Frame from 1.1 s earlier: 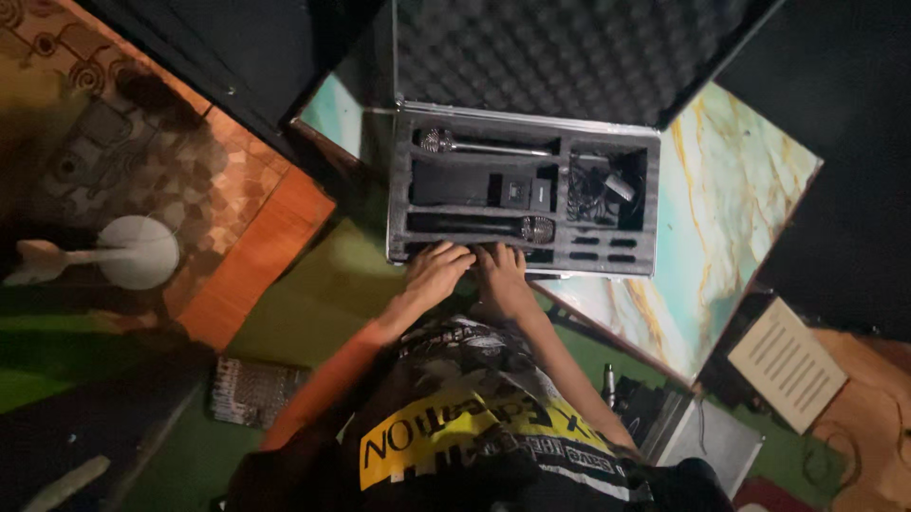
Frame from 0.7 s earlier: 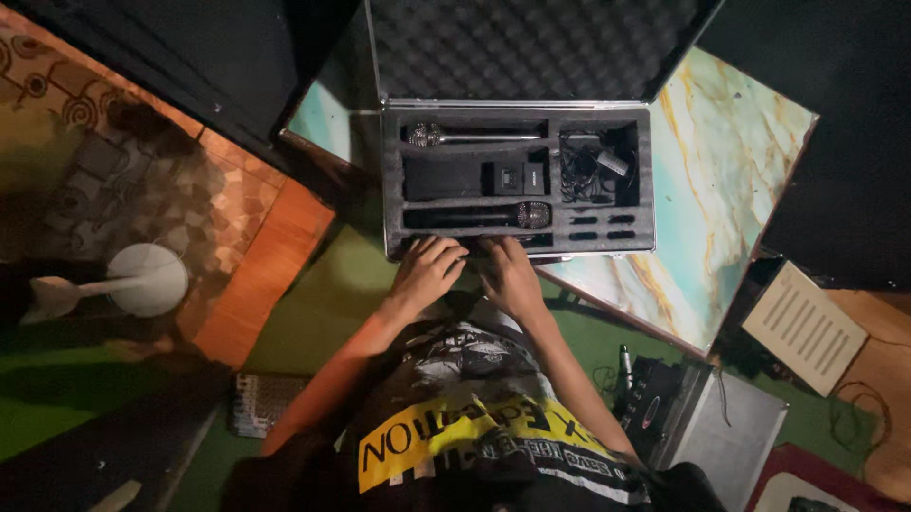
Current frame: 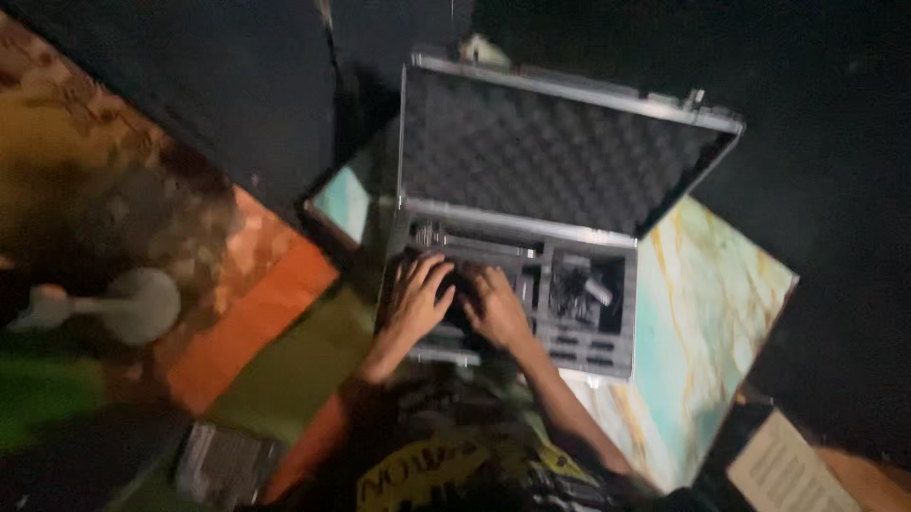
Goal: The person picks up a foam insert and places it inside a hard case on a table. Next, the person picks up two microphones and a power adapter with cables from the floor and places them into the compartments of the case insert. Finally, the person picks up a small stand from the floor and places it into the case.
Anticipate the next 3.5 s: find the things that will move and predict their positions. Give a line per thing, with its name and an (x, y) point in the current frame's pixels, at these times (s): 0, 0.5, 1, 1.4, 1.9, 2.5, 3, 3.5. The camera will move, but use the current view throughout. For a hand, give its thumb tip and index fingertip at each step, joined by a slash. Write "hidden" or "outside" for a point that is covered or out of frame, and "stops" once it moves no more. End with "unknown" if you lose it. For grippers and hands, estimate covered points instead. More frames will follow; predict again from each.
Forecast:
left hand: (452, 288)/(449, 265) (439, 242)/(434, 204) (440, 242)/(430, 203) (515, 252)/(522, 219) (563, 262)/(571, 227) (563, 265)/(573, 231) (471, 304)/(479, 262) (457, 312)/(462, 281)
right hand: (464, 301)/(468, 271) (445, 244)/(449, 211) (440, 239)/(449, 207) (516, 245)/(535, 216) (564, 256)/(582, 228) (557, 260)/(580, 230) (474, 297)/(489, 261) (456, 310)/(472, 277)

